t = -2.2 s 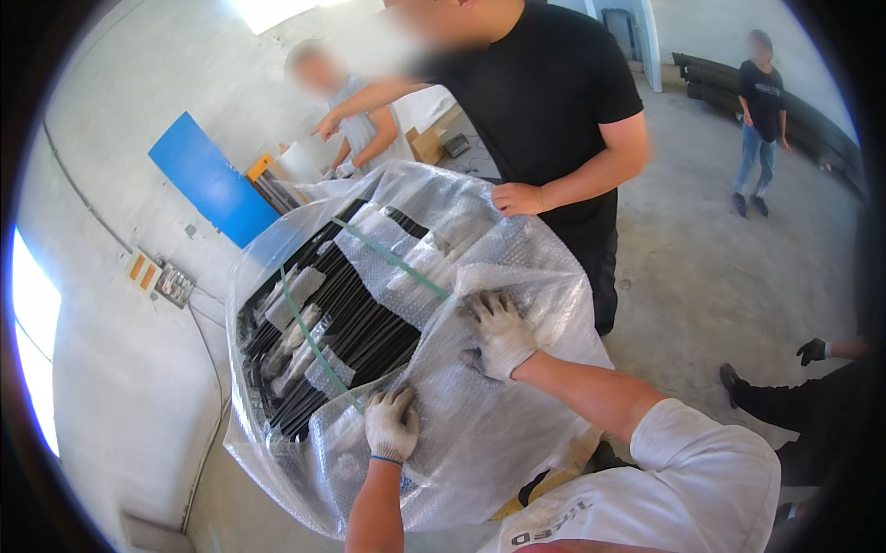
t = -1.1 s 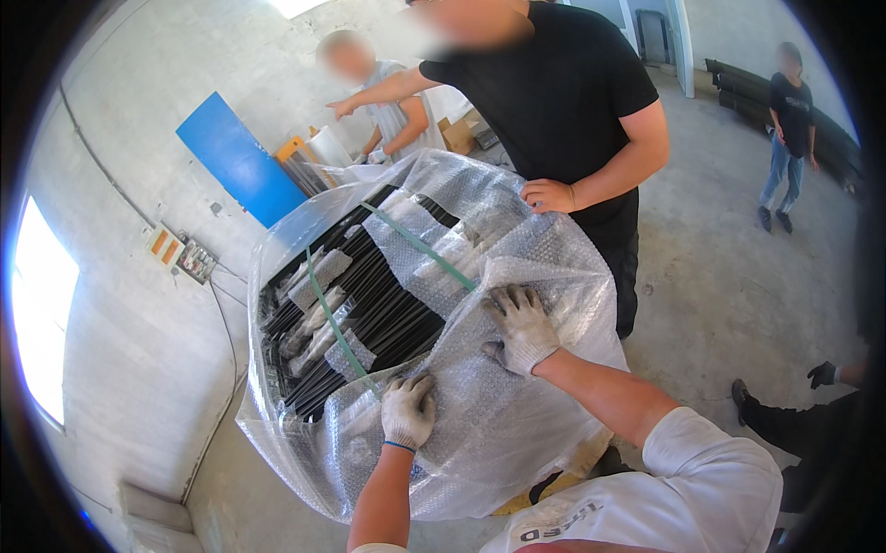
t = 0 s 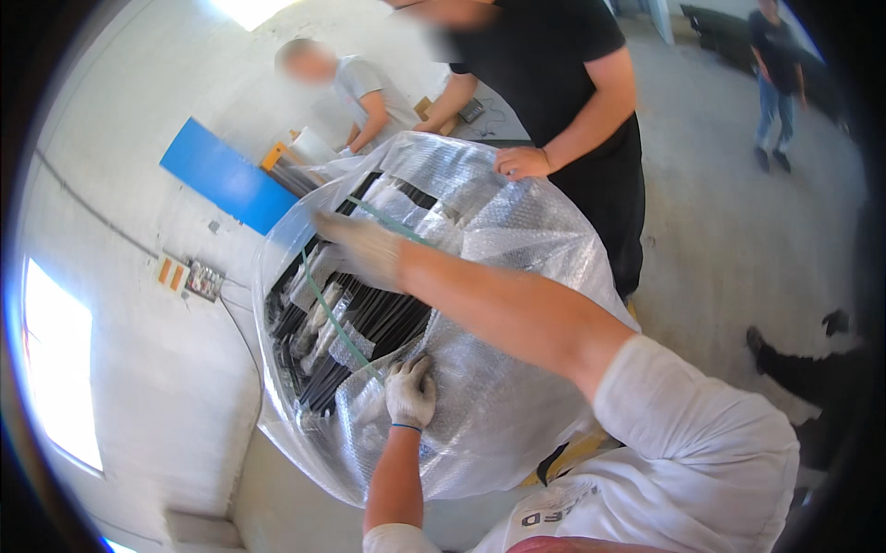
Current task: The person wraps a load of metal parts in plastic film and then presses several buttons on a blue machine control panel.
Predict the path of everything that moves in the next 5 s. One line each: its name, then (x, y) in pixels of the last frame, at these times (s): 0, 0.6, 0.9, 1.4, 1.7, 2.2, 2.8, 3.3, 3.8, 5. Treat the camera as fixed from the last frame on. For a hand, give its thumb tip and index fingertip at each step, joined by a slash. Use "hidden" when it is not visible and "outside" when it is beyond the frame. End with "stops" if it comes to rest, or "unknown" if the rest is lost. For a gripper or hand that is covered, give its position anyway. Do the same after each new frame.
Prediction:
right hand: (315, 214)/(319, 225) (249, 184)/(235, 193) (508, 245)/(501, 234) (466, 397)/(460, 361) (473, 406)/(462, 382) (478, 405)/(466, 385) (285, 149)/(276, 146) (343, 315)/(342, 275) (456, 368)/(453, 346) (465, 367)/(458, 349)

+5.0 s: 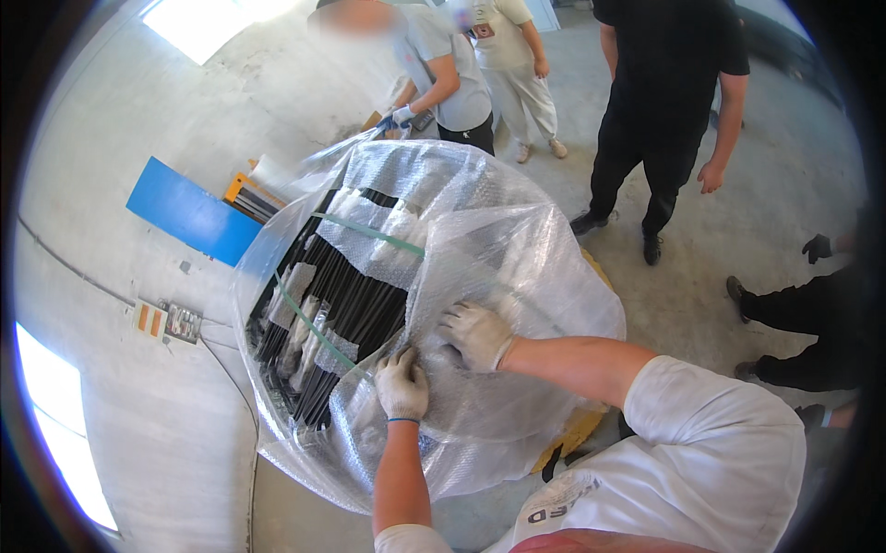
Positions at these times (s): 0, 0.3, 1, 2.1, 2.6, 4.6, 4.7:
right hand: (452, 347)/(442, 331) (449, 349)/(441, 332) (448, 345)/(438, 329) (606, 225)/(608, 222) (621, 226)/(622, 225) (670, 385)/(673, 385) (671, 400)/(674, 400)

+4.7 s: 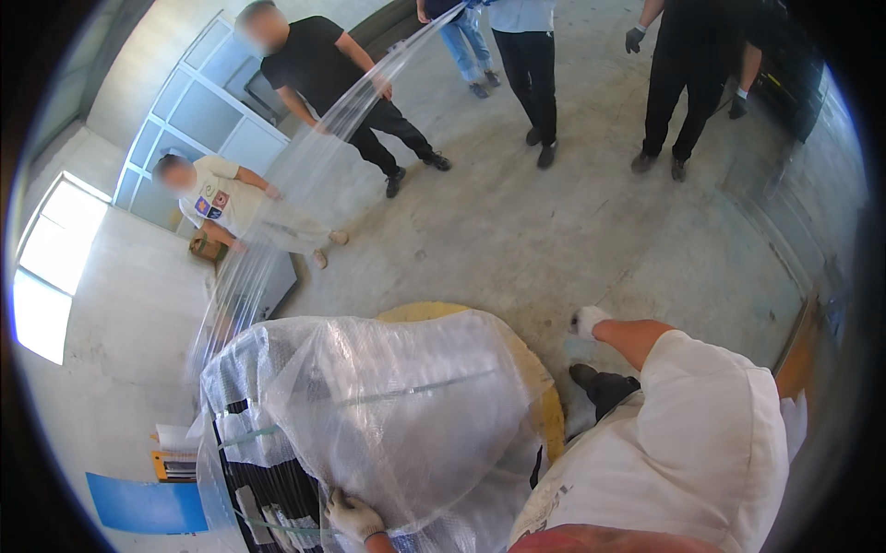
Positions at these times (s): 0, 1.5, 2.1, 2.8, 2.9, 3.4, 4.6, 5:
clear plastic stretch film: (332, 131) (332, 131) (332, 131) (630, 195) (643, 211) (664, 324) outside outside
left hand: (347, 504)/(336, 493) (351, 495)/(342, 488) (344, 489)/(333, 477) (361, 470)/(347, 457) (363, 470)/(348, 456) (323, 485)/(310, 473) (338, 463)/(329, 450) outside
right hand: (571, 331)/(576, 327) (586, 364)/(593, 355) (613, 335)/(612, 328) (775, 172)/(770, 152) (785, 187)/(780, 168) (820, 340)/(823, 330) outside outside

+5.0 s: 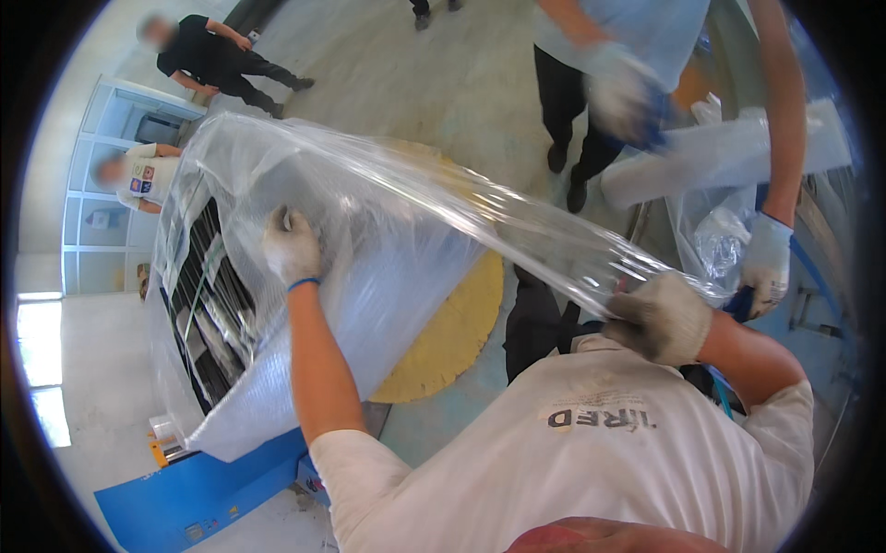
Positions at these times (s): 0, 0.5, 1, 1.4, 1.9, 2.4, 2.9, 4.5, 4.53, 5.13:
clear plastic stretch film: (498, 221) (432, 315) (413, 354) (398, 377) (391, 425) (357, 436) (331, 434) (299, 444) (298, 445) (256, 421)
left hand: (298, 213)/(285, 209) (432, 374)/(461, 357) (441, 430)/(445, 420) (403, 452)/(405, 437) (392, 454)/(395, 440) (355, 454)/(359, 443) (339, 429)/(342, 417) (293, 418)/(296, 410) (292, 420)/(295, 411) (262, 417)/(261, 410)
right hand: (618, 329)/(627, 323) (494, 450)/(488, 431) (453, 358)/(446, 358) (427, 432)/(417, 418) (401, 466)/(404, 456) (357, 465)/(361, 457) (296, 365)/(305, 340) (334, 422)/(344, 403) (332, 423)/(340, 404) (289, 373)/(299, 361)

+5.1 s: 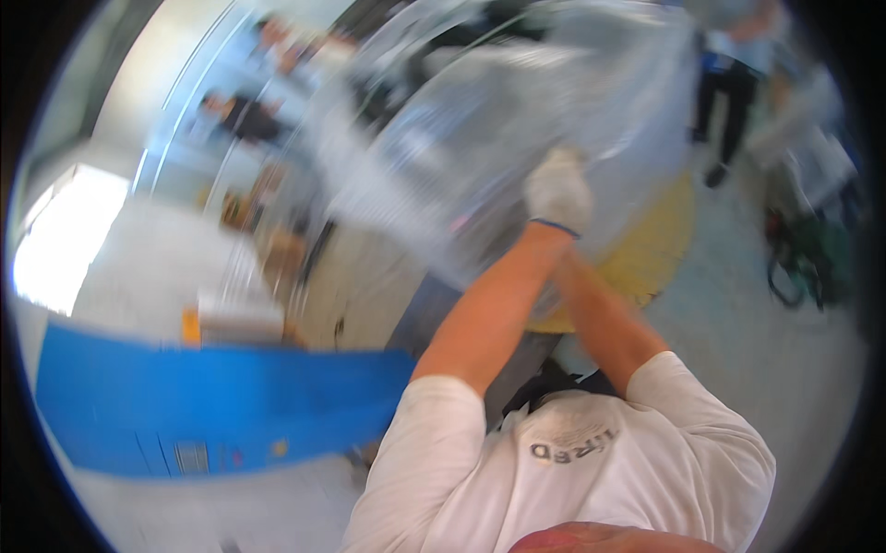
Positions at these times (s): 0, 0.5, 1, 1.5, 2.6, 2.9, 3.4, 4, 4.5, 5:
clear plastic stretch film: (602, 138) (417, 282) (482, 275) (319, 485) stops
left hand: (572, 172)/(576, 158) (412, 386)/(410, 379) (263, 439)/(249, 432) (226, 416)/(222, 417) (223, 410)/(222, 407) (220, 410)/(212, 407) (222, 392)/(213, 388) (233, 391)/(226, 386) (242, 401)/(233, 395) (232, 418)/(221, 409)
right hand: (575, 169)/(585, 163) (595, 163)/(608, 151) (577, 158)/(604, 138) (569, 364)/(578, 345) (582, 423)/(593, 411) (578, 422)/(589, 412) (570, 448)/(581, 440) (560, 453)/(573, 445) (576, 444)/(588, 436) (567, 473)/(578, 465)

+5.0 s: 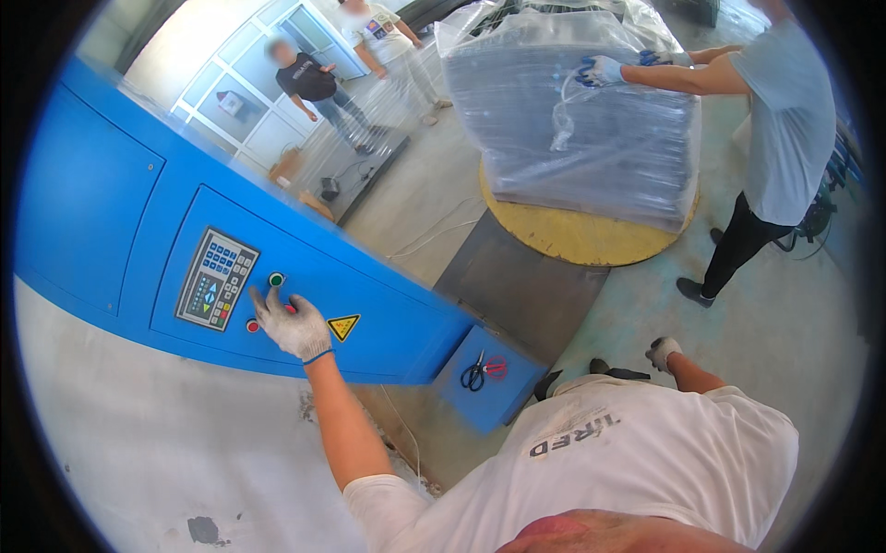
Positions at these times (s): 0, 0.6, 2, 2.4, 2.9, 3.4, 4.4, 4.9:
left hand: (289, 301)/(276, 288) (325, 306)/(304, 292) (276, 295)/(263, 285) (275, 291)/(261, 282) (279, 292)/(263, 285) (286, 282)/(275, 278) (280, 301)/(267, 293) (285, 315)/(274, 308)
right hand: (646, 356)/(650, 350) (671, 363)/(672, 358) (661, 362)/(664, 357) (658, 363)/(661, 359) (659, 358)/(662, 354) (658, 356)/(660, 349) (652, 362)/(657, 361) (651, 361)/(656, 357)

